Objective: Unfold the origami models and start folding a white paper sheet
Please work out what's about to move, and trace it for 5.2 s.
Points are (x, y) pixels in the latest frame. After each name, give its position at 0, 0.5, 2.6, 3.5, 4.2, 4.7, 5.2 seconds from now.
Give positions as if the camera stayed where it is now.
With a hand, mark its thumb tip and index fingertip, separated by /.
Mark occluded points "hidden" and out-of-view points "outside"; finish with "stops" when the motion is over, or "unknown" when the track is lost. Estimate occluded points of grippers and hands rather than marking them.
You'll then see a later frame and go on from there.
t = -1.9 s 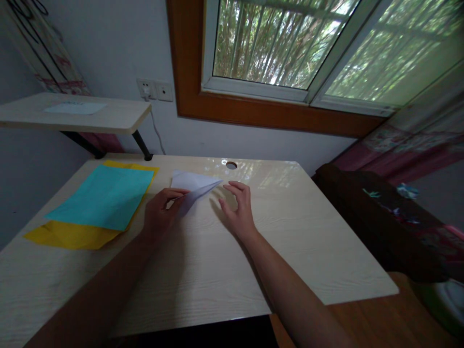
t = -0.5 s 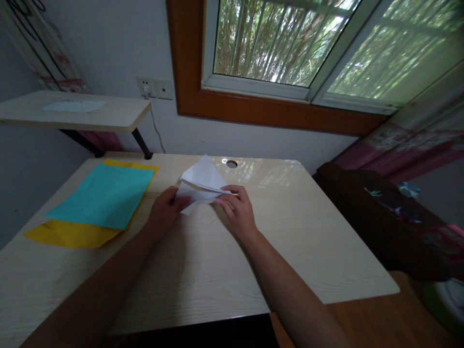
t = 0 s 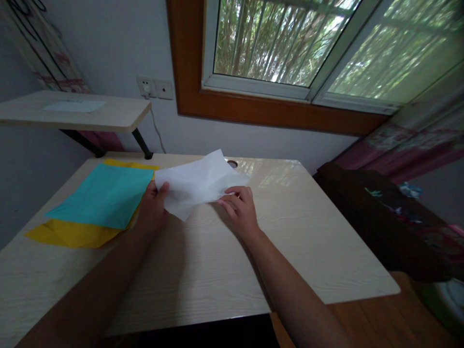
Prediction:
white paper sheet: (197, 184) (203, 203) (215, 203) (205, 200) (203, 207) stops
left hand: (169, 183)/(168, 182) (177, 185)/(176, 187) (196, 211)/(203, 201) (194, 205)/(190, 210) (196, 213)/(195, 195) (187, 204)/(185, 190) (187, 204)/(186, 191)
right hand: (220, 201)/(220, 203) (214, 209)/(208, 199) (214, 207)/(212, 200) (208, 217)/(209, 196) (212, 216)/(212, 196) (234, 200)/(232, 187) (230, 203)/(222, 188)

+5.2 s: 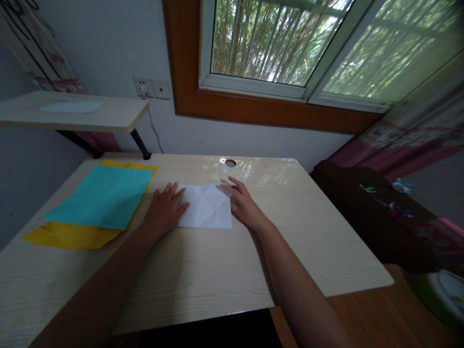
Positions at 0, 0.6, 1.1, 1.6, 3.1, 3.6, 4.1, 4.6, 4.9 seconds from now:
white paper sheet: (203, 206) (204, 201) (191, 179) (207, 205) (209, 199) (199, 188) (178, 168) (199, 187) (199, 190)
left hand: (187, 204)/(185, 191) (198, 219)/(205, 200) (183, 193)/(188, 195) (197, 205)/(200, 205) (190, 195)/(191, 199) (181, 189)/(178, 196) (159, 184)/(162, 181) (188, 203)/(198, 195) (189, 205)/(199, 199)
right hand: (229, 202)/(221, 187) (226, 199)/(219, 197) (231, 195)/(230, 178) (222, 202)/(218, 201) (230, 191)/(228, 196) (231, 190)/(229, 193) (229, 191)/(227, 193) (225, 197)/(229, 182) (222, 202)/(222, 182)

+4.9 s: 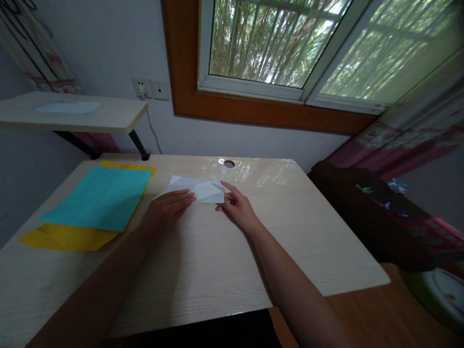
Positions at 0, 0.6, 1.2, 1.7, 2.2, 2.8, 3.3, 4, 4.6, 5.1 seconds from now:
white paper sheet: (197, 190) (198, 198) (198, 205) (201, 212) (200, 213) (199, 212) (198, 212) (200, 220) (203, 216) (206, 214)
left hand: (188, 206)/(197, 200) (195, 215)/(202, 210) (196, 222)/(201, 206) (198, 224)/(203, 208) (192, 210)/(190, 194) (192, 210)/(191, 194) (190, 205)/(186, 191) (192, 212)/(188, 194) (186, 197)/(186, 190) (185, 195)/(187, 190)
right hand: (221, 203)/(220, 183) (223, 205)/(217, 203) (229, 203)/(219, 204) (214, 213)/(212, 198) (213, 211)/(218, 189) (223, 202)/(224, 187) (223, 200)/(222, 192) (213, 218)/(220, 200) (223, 197)/(225, 197) (231, 192)/(229, 187)

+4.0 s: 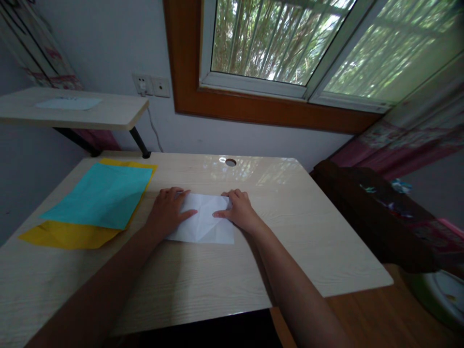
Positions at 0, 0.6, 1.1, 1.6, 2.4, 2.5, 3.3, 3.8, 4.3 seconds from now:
white paper sheet: (202, 218) (204, 215) (207, 213) (205, 204) (211, 197) (210, 200) (203, 207) (204, 209) (205, 211)
left hand: (193, 210)/(189, 192) (188, 195)/(187, 188) (186, 194)/(188, 189) (181, 189)/(181, 185) (186, 191)/(184, 192) (189, 195)/(189, 196) (192, 196)/(193, 200) (195, 200)/(196, 203) (197, 203)/(196, 204)
right hand: (214, 216)/(221, 198) (224, 196)/(226, 196) (233, 191)/(231, 186) (231, 189)/(239, 177) (236, 187)/(240, 179) (236, 187)/(241, 177) (213, 201)/(219, 183) (214, 203)/(215, 191) (215, 202)/(216, 192)

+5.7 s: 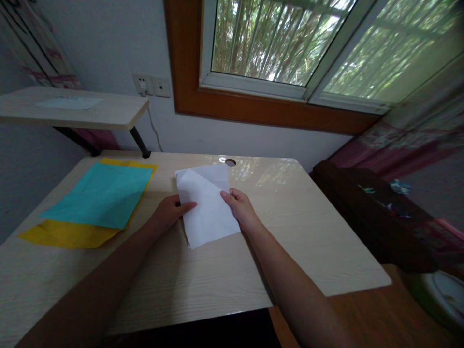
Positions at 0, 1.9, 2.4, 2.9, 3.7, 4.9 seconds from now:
white paper sheet: (207, 204) (204, 204) (202, 202) (206, 208) (212, 202) (199, 189)
left hand: (197, 203)/(195, 205) (191, 197)/(190, 199) (185, 192)/(183, 198) (189, 198)/(187, 193) (191, 201)/(190, 191) (182, 198)/(190, 192)
right hand: (223, 193)/(226, 200) (221, 196)/(220, 203) (223, 196)/(225, 208) (224, 194)/(220, 195) (231, 188)/(227, 189) (224, 197)/(219, 187)

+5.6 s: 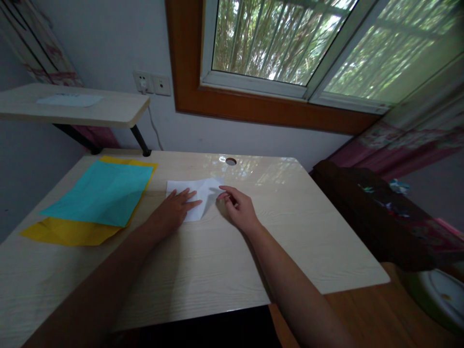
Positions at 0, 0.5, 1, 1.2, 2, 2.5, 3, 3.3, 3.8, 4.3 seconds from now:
left hand: (183, 210)/(201, 203) (196, 217)/(204, 203) (196, 218)/(202, 205) (197, 220)/(203, 205) (201, 222)/(205, 201) (201, 222)/(206, 201) (202, 221)/(206, 203) stops
right hand: (226, 199)/(218, 189) (210, 214)/(208, 204) (208, 218)/(206, 203) (208, 217)/(208, 200) (227, 197)/(225, 194) (232, 190)/(228, 190) (210, 213)/(211, 204) (206, 215)/(210, 198) (221, 201)/(225, 197) (240, 186)/(241, 188)

